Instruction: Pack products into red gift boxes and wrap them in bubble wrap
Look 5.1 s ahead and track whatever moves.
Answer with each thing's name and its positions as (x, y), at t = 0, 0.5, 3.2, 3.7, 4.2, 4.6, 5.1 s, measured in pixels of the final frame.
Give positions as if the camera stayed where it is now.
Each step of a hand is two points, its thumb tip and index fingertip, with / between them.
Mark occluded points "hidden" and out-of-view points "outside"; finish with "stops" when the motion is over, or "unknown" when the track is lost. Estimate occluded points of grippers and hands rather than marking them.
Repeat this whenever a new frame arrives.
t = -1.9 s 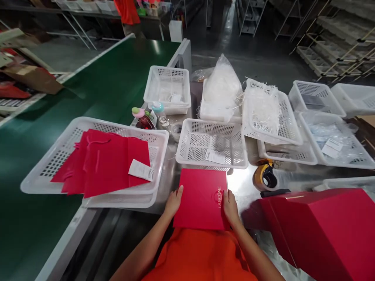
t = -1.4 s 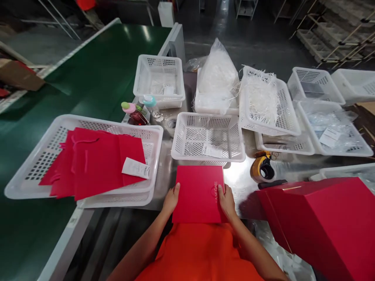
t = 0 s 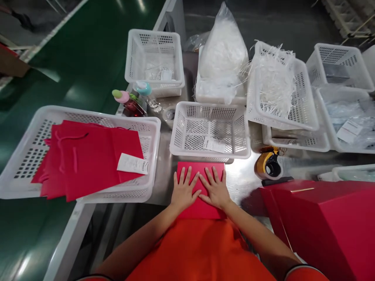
red gift box: (200, 190) (201, 189) outside stops
white perforated basket: (210, 130) (210, 130) (213, 134) (206, 162) (211, 156) (215, 160) (216, 145)
white paper slip: (214, 145) (214, 145) (214, 145) (214, 145) (214, 145) (215, 175) (215, 168)
left hand: (199, 189)/(199, 173) (199, 189)/(198, 173) (190, 144)/(192, 145) (174, 178)/(174, 171) (155, 162)/(131, 148) (223, 170)/(225, 171) (220, 162)/(224, 161)

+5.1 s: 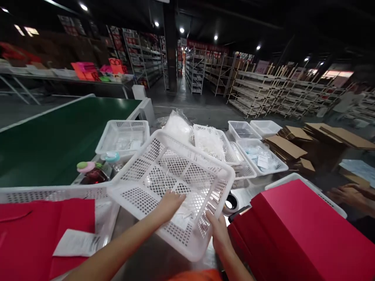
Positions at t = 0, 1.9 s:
white perforated basket: (173, 187) (191, 146)
white paper slip: (181, 216) outside
left hand: (178, 202)/(183, 201) outside
right hand: (207, 208)/(207, 202) (175, 168)/(178, 167)

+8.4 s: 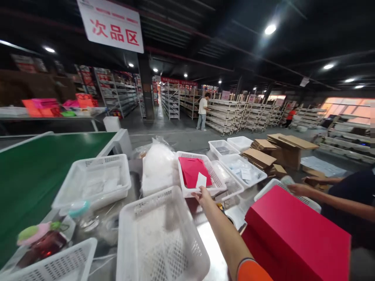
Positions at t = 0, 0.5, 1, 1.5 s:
white perforated basket: (159, 242) (157, 240) (154, 238) (113, 250)
right hand: (198, 185)/(198, 186) (198, 216)/(202, 218) (196, 251)/(196, 242) (173, 251)/(174, 239)

